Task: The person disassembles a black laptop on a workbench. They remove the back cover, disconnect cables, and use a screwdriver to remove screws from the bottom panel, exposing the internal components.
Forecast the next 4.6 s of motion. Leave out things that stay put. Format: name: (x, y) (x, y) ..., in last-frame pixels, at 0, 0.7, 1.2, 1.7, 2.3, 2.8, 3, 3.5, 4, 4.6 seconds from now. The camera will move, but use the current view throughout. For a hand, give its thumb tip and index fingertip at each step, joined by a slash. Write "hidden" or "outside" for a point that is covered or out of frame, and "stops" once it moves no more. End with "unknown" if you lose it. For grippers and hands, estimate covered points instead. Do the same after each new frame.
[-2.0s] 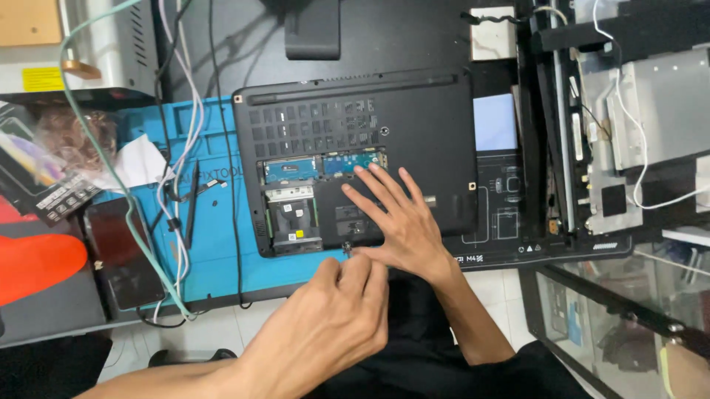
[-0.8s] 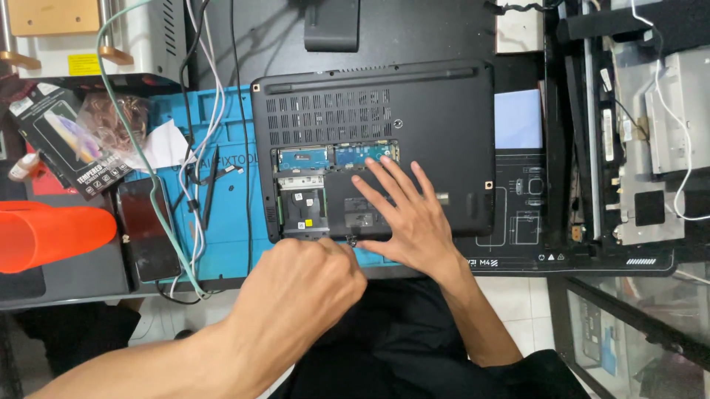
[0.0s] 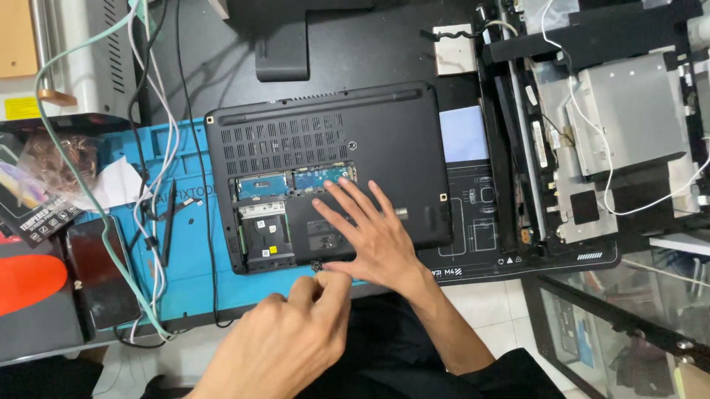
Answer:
black-handled screwdriver: (317, 269) hidden hidden (269, 269) (264, 265) (202, 232) (161, 241) (192, 236) stops
laptop body with blue motherboard: (325, 178) (325, 178) (325, 178) (325, 178) (325, 178) (325, 178) (325, 178) (325, 178) (324, 177) (321, 197)
left hand: (322, 313)/(319, 292) (289, 309)/(281, 291) (283, 313)/(277, 298) (231, 305)/(239, 273) (241, 271)/(237, 256) (189, 239)/(191, 240) (162, 254)/(160, 259) (194, 249)/(185, 258) (250, 190)/(214, 170) (237, 219)/(190, 207)
right hand: (325, 268)/(316, 201) (317, 271)/(308, 204) (319, 271)/(308, 204) (332, 268)/(329, 250) (336, 260)/(319, 240) (360, 243)/(362, 198) (343, 254)/(346, 200) (314, 264)/(301, 193) (399, 162)/(439, 106) (428, 172)/(471, 126)

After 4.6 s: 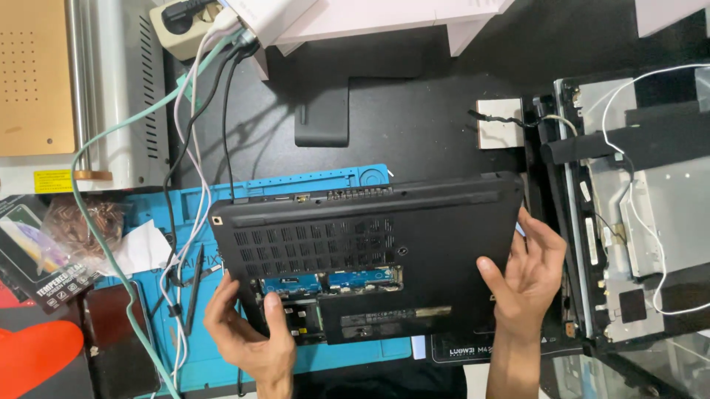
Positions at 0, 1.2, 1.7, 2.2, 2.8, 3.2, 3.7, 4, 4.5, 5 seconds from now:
black-handled screwdriver: (229, 305) (229, 305) (211, 305) (325, 190) hidden hidden hidden hidden hidden hidden
laptop body with blue motherboard: (363, 277) (373, 261) (370, 254) stops
left hand: (274, 295)/(229, 286) (238, 303)/(213, 286) (206, 324)/(200, 323) (295, 207)/(297, 188) (390, 192)/(403, 173) (407, 172)/(401, 171) (405, 180)/(406, 173) (400, 187)/(409, 171) (411, 169)/(411, 152) (408, 173)/(407, 162)
right hand: (480, 260)/(532, 217) (446, 246)/(486, 202) (395, 246)/(410, 194) (395, 248)/(409, 197) (395, 247)/(410, 197) (395, 248)/(409, 207) stops

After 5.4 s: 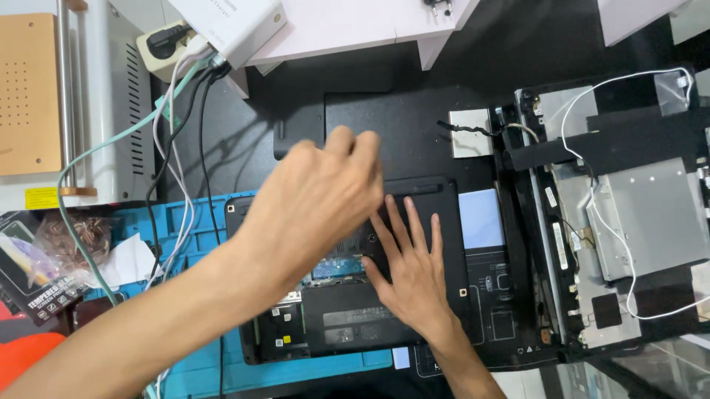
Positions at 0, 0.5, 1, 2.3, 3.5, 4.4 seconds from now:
black-handled screwdriver: hidden (283, 274) (268, 343) (277, 350) (201, 359) (195, 353)
left hand: (342, 183)/(339, 168) (268, 284)/(252, 274) (252, 355)/(246, 347) (270, 366)/(259, 359) (202, 374)/(191, 379) (195, 368)/(187, 375)
right hand: (364, 259)/(375, 211) (382, 259)/(375, 253) (355, 307)/(349, 302) (342, 370)/(337, 295) (344, 364)/(322, 299) (328, 370)/(321, 297)

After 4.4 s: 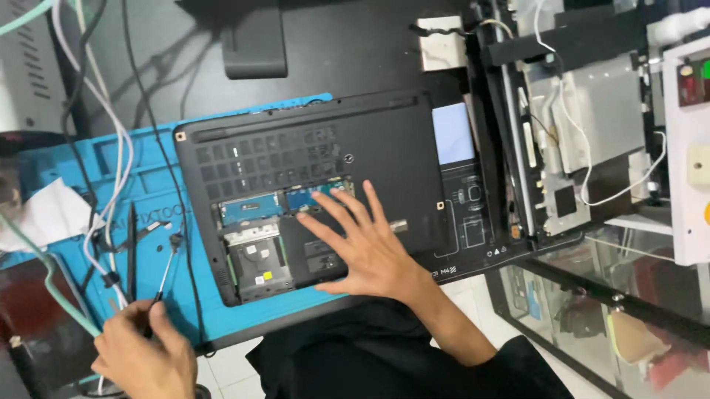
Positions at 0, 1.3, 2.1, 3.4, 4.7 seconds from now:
black-handled screwdriver: (158, 297) (198, 254) (188, 243) (186, 288) hidden
left hand: (160, 313)/(151, 321) (196, 263)/(185, 265) (191, 246)/(182, 239) (160, 358)/(169, 324) (183, 307)/(190, 281)
right hand: (315, 290)/(302, 215) (336, 275)/(329, 211) (344, 200)/(362, 138) (295, 290)/(274, 214) (300, 291)/(277, 218)

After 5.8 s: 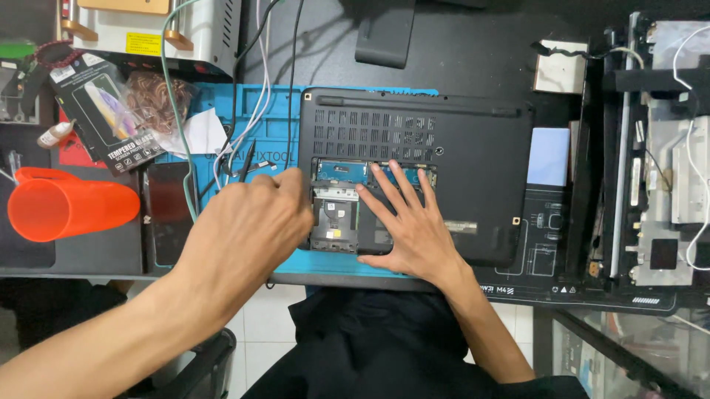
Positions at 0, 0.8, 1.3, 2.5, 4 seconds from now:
black-handled screwdriver: hidden (281, 202) (346, 208) (258, 195) (258, 195)
left hand: (267, 220)/(269, 212) (238, 220)/(249, 200) (331, 218)/(316, 205) (301, 220)/(292, 211) (374, 181)/(360, 174)
right hand: (362, 262)/(359, 186) (359, 259)/(363, 188) (428, 210)/(423, 201) (404, 266)/(395, 188) (383, 184)/(394, 177)

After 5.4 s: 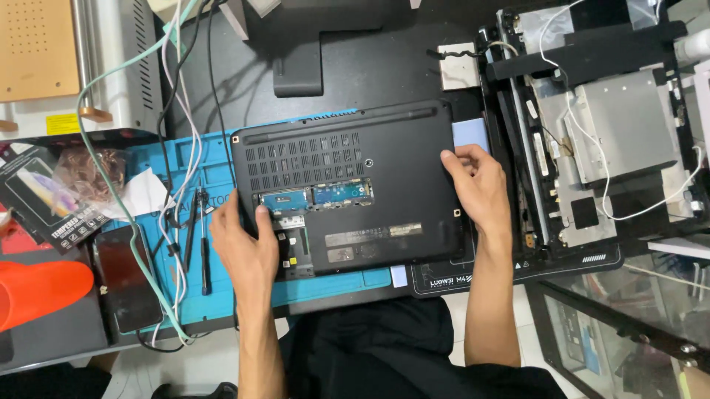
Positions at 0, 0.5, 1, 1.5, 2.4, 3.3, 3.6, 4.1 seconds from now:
black laptop bottom cover: (348, 190) (355, 184) (339, 180) (332, 187) (349, 178) (353, 94) (352, 95) (354, 100)
left hand: (261, 210)/(230, 191) (248, 207)/(232, 195) (213, 222)/(200, 198) (224, 232)/(208, 208) (224, 210)/(211, 176) (246, 103)/(239, 74) (249, 101)/(235, 71) (244, 214)/(220, 193)
right hand: (446, 156)/(451, 157) (457, 164)/(456, 142) (454, 171)/(445, 136) (466, 184)/(463, 155) (466, 185)/(463, 130) (461, 129)/(477, 90) (447, 142)/(477, 100) (436, 199)/(475, 156)

